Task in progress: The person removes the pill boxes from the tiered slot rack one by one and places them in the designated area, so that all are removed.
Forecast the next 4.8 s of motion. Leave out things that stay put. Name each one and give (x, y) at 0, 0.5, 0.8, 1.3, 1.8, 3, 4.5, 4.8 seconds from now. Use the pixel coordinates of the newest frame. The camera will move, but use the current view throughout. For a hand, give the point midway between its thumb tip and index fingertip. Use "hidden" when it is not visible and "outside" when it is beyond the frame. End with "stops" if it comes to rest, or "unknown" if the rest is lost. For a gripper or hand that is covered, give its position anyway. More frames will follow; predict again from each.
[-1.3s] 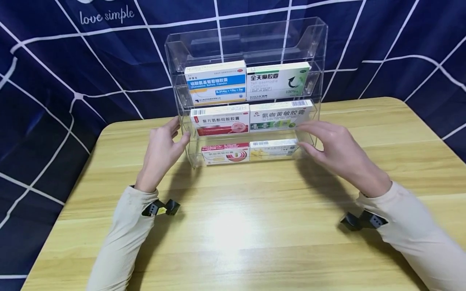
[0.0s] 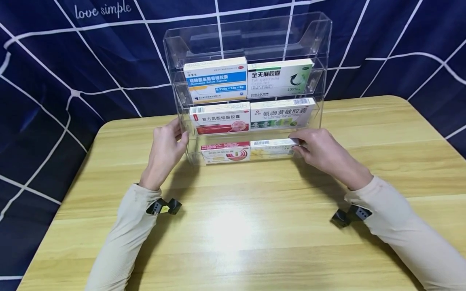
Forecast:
white and yellow pill box: (274, 149) (275, 148) (276, 144) (277, 139) (284, 148) (276, 171) stops
right hand: (300, 144) (301, 142) (304, 137) (307, 134) (311, 134) (299, 164) (299, 155) (284, 152)

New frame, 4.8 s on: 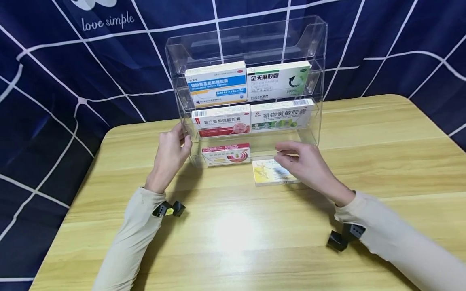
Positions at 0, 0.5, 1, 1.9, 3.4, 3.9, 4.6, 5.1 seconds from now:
right hand: (284, 152) (268, 150) (257, 149) (253, 151) (256, 146) (257, 144) (257, 142) (263, 150)

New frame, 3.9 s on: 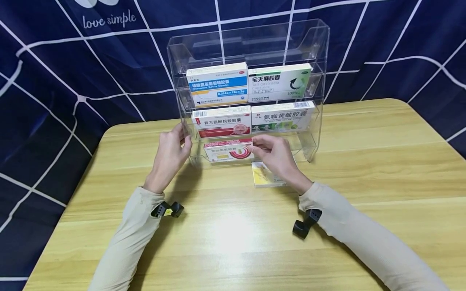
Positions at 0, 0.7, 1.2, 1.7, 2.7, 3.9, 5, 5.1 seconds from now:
white pill box with pink rings: (229, 150) (228, 148) (232, 157) (230, 169) (228, 180) stops
right hand: (257, 145) (257, 143) (263, 151) (259, 162) (256, 175) (240, 186) stops

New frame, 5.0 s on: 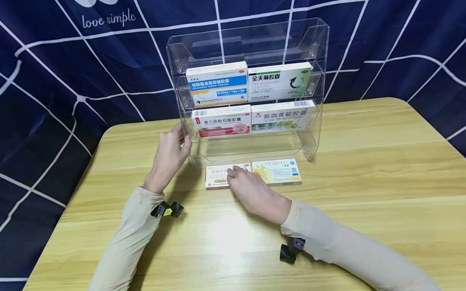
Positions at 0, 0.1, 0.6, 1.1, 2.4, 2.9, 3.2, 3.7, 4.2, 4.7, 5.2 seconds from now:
white pill box with green picture strip: (282, 116) (282, 116) (282, 116) (282, 116) (282, 116) (282, 116) (282, 116) (282, 114) (283, 117) (283, 116) (289, 104)
right hand: (242, 183) (243, 183) (244, 185) (245, 185) (243, 168) (265, 137) (283, 122) (304, 108) (309, 108) (315, 106) (326, 95)

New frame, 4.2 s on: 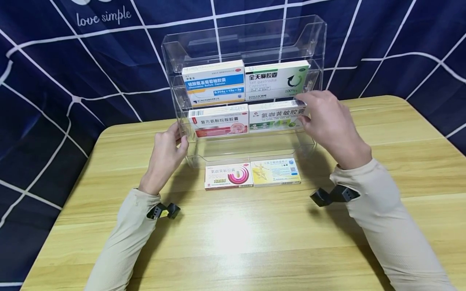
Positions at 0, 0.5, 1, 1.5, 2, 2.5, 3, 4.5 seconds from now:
white pill box with green picture strip: (280, 116) (280, 115) (287, 103) (294, 86) (295, 76) (290, 113) (287, 164) (288, 204)
right hand: (307, 106) (313, 105) (324, 94) (336, 78) (340, 74) (334, 104) (324, 152) (318, 189)

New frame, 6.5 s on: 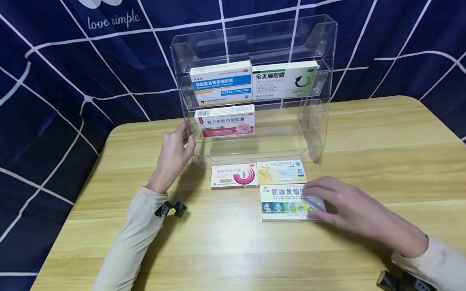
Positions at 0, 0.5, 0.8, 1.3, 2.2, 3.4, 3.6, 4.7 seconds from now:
right hand: (314, 206) (310, 216) (307, 215) (308, 214) (285, 154) (261, 112) stops

